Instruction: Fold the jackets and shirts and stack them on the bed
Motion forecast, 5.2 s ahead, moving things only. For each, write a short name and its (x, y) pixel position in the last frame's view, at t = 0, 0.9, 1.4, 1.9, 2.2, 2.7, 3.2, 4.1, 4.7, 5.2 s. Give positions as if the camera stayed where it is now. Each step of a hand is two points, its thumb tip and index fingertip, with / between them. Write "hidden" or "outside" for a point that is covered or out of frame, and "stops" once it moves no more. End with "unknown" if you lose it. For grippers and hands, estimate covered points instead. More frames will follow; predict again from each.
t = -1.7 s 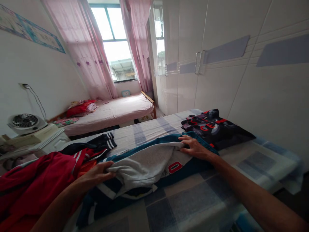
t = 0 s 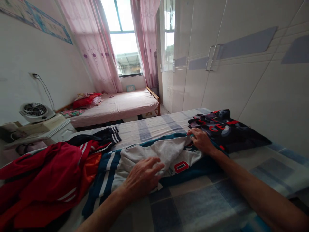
teal and grey varsity jacket: (157, 162) (161, 165) (161, 165) (161, 165) (163, 164) (159, 165) (180, 152) (190, 152) (191, 154) (207, 150)
left hand: (156, 174)/(162, 167) (106, 171)/(108, 164) (103, 169)/(100, 180) (96, 175)/(100, 185) (102, 167)/(107, 177) (106, 171)/(111, 173) (171, 126)/(171, 119) (184, 156)/(179, 142) (175, 150)/(174, 149) (202, 170)/(205, 153)
right hand: (192, 137)/(187, 136) (177, 139)/(173, 132) (169, 149)/(164, 140) (145, 165)/(140, 153) (141, 176)/(135, 168) (137, 169)/(134, 159) (188, 132)/(171, 133) (207, 137)/(205, 125) (190, 146)/(189, 137) (208, 139)/(207, 141)

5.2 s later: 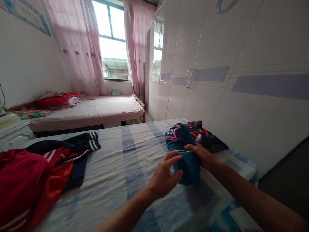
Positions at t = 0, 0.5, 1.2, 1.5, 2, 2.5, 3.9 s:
teal and grey varsity jacket: (183, 155) (185, 112) (178, 124) (175, 129) stops
red, navy and white track jacket: (29, 171) (29, 171) (29, 171) (29, 171) (29, 171) outside (129, 207)
left hand: (179, 172)/(182, 157) (143, 171)/(145, 163) (144, 172)/(145, 164) (141, 175)/(140, 164) (84, 185)/(92, 176) outside outside/(49, 223)
right hand: (184, 145)/(184, 146) (196, 104)/(192, 103) unknown

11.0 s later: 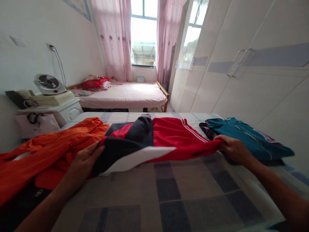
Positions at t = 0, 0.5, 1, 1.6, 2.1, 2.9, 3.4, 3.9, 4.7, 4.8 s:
red, navy and white track jacket: (154, 143) (155, 140) (156, 162) (156, 165) (157, 164) (156, 159) (153, 165) (153, 164) (158, 164) (158, 164)
left hand: (108, 148)/(109, 144) (117, 152)/(113, 157) (105, 179)/(110, 173) (108, 174)/(112, 170) (102, 186)/(109, 170) (138, 204)/(146, 187) (134, 210)/(145, 196) (121, 195)/(129, 190) (121, 160)/(123, 154) (120, 138)/(119, 132)
right hand: (216, 142)/(212, 142) (206, 136)/(204, 137) (219, 144)/(219, 146) (224, 152)/(222, 151) (209, 143)/(206, 140) (153, 122)/(152, 122) unknown

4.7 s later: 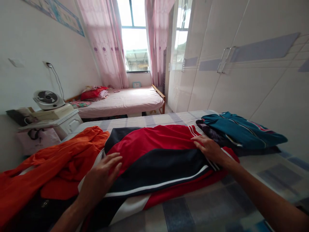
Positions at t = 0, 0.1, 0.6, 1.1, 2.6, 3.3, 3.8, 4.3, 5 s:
red, navy and white track jacket: (157, 164) (157, 164) (159, 159) (159, 159) (156, 168) (153, 171) (158, 166) (165, 166) (158, 167)
left hand: (121, 164)/(123, 158) (119, 143)/(118, 137) (119, 134)/(119, 132) (118, 126)/(117, 123) (121, 167)/(126, 161) (122, 150)/(124, 151) (149, 174)/(154, 171) (142, 166)/(145, 167) (138, 163)/(140, 154)
right hand: (194, 141)/(189, 139) (193, 131)/(189, 129) (187, 124)/(186, 125) (190, 123)/(186, 123) (134, 130)/(133, 128) (203, 127)/(201, 125) (203, 145)/(201, 141) (212, 130)/(210, 124) (215, 140)/(208, 133)

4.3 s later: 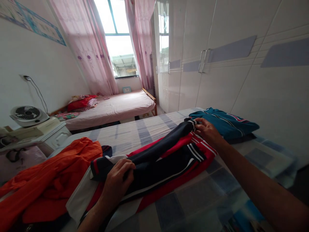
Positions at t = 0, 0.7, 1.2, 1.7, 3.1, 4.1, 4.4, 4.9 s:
red, navy and white track jacket: (152, 168) (149, 169) (147, 176) (147, 176) (147, 176) (149, 173) (146, 177) (149, 172)
left hand: (132, 171)/(135, 171) (130, 168)/(132, 160) (73, 208)/(63, 206) (77, 198)/(74, 185) (77, 198)/(73, 194) unknown
right hand: (195, 127)/(193, 122) (200, 136)/(194, 130) (167, 154)/(164, 142) (153, 168)/(150, 159) (153, 168)/(151, 157) (154, 167)/(150, 156) (153, 171)/(148, 158) (153, 170)/(149, 161)

